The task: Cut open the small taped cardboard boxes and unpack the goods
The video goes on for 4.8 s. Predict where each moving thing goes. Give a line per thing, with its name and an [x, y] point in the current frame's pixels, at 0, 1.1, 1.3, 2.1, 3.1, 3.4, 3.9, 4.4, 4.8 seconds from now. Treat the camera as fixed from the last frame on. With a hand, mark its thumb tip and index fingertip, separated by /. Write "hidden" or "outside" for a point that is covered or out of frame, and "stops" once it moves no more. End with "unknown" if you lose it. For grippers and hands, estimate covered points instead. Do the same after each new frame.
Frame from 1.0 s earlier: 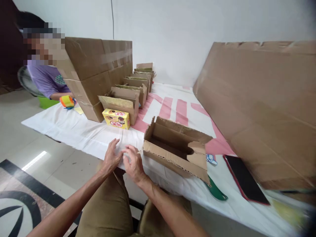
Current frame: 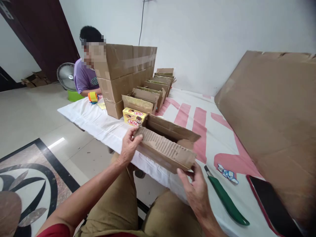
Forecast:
open cardboard box with a torn corrugated flap: [165, 145] [126, 121] stops
left hand: [141, 134]/[139, 129] [118, 134]/[116, 127] [119, 136]/[116, 128] [89, 131]/[84, 125] [126, 142]/[129, 140] [127, 144]/[130, 143] stops
right hand: [179, 167]/[183, 157] [137, 152]/[137, 138] [137, 150]/[137, 138] [142, 144]/[140, 145] [139, 150]/[135, 148] [149, 154]/[145, 151] [148, 154]/[145, 153] stops

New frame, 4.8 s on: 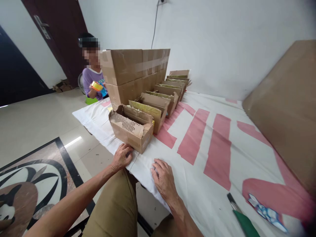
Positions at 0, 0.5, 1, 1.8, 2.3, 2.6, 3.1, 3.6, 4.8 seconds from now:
right hand: [154, 168]/[150, 166] [146, 171]/[148, 174] [148, 170]/[150, 173] [152, 166]/[148, 165] [153, 166]/[149, 166] stops

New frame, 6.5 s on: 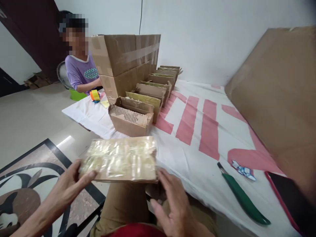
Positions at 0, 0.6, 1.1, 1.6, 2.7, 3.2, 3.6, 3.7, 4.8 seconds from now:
small cardboard box with yellowish tape: [121, 160] [193, 158] [196, 157] [197, 158] [195, 157] [195, 157] [195, 157] [195, 157] [193, 159]
green utility knife: [243, 196] [243, 196] [243, 196] [243, 196] [205, 144] [200, 146] [267, 160] [273, 161] [248, 202]
left hand: [95, 168]/[92, 165] [156, 160]/[154, 144] [169, 154]/[162, 141] [170, 151]/[165, 145] [167, 140]/[166, 144] [167, 140]/[166, 145] [166, 140]/[165, 143] [167, 140]/[165, 143] [170, 157]/[163, 156]
right hand: [159, 198]/[158, 173] [230, 194]/[227, 178] [229, 172]/[228, 169] [250, 185]/[243, 178] [207, 145]/[201, 149] [199, 145]/[205, 152] unknown

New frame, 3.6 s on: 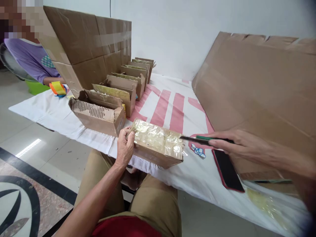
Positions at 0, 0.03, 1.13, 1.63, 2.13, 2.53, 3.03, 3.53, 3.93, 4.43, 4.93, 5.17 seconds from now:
open cardboard box with a torn corrugated flap: [97, 114] [97, 114] [97, 114] [97, 114] [107, 110] [117, 99] [119, 95] stops
green utility knife: [207, 138] [210, 139] [196, 172] stops
red and clear bag of rice crackers: hidden hidden [155, 140] [155, 140] [155, 140] [155, 140] [155, 140] [155, 140] [150, 138] [174, 112] [133, 114] [143, 124]
left hand: [133, 131]/[133, 134] [133, 131]/[133, 134] [132, 146]/[129, 147] [115, 141]/[114, 134] [118, 124]/[103, 116] [126, 113]/[112, 105] [126, 111]/[114, 101] [142, 142]/[147, 138] [135, 142]/[136, 122] [138, 138]/[125, 118] [133, 126]/[135, 108] [129, 128]/[140, 110]

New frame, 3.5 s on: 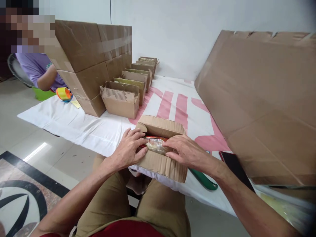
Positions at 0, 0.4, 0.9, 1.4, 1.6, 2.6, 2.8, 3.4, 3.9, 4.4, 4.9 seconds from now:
red and clear bag of rice crackers: [156, 144] [154, 142] [178, 117] [138, 123] [148, 132] [198, 81] [242, 37] [144, 70] [120, 102] [123, 110] [119, 112]
left hand: [146, 148]/[151, 143] [139, 147]/[139, 127] [142, 143]/[128, 123] [138, 136]/[138, 115] [134, 138]/[143, 117] [133, 96]/[130, 62] [136, 51]/[120, 14] [100, 75]/[83, 47] [104, 106]/[99, 94] [111, 108]/[105, 101] [121, 122]/[116, 110]
right hand: [166, 151]/[162, 150] [169, 143]/[165, 146] [199, 122]/[199, 122] [149, 172]/[144, 165] [184, 135]/[193, 98] [240, 93]/[226, 95] unknown

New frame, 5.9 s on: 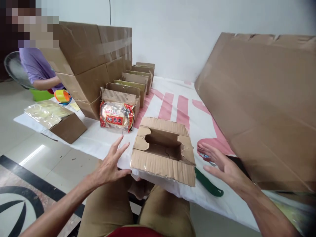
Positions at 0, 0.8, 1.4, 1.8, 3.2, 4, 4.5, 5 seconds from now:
small cardboard box with yellowish tape: [163, 149] [166, 150] [109, 130] [104, 128] [121, 109] [117, 108] stops
small taped cardboard box with a raised seam: [56, 120] [56, 120] [56, 120] [56, 120] [56, 120] [56, 120] [68, 121] [120, 141]
left hand: [130, 167]/[128, 142] [141, 144]/[131, 132] [89, 136]/[80, 132] [117, 143]/[98, 135] [127, 121]/[114, 112] [28, 112]/[13, 105] [43, 111]/[46, 113] [94, 145]/[97, 138]
right hand: [201, 159]/[198, 143] [184, 168]/[184, 145] [122, 141]/[126, 126] [118, 138]/[123, 122] [142, 132]/[139, 130] [141, 129]/[140, 129] [80, 114]/[88, 108] [145, 129]/[144, 122]

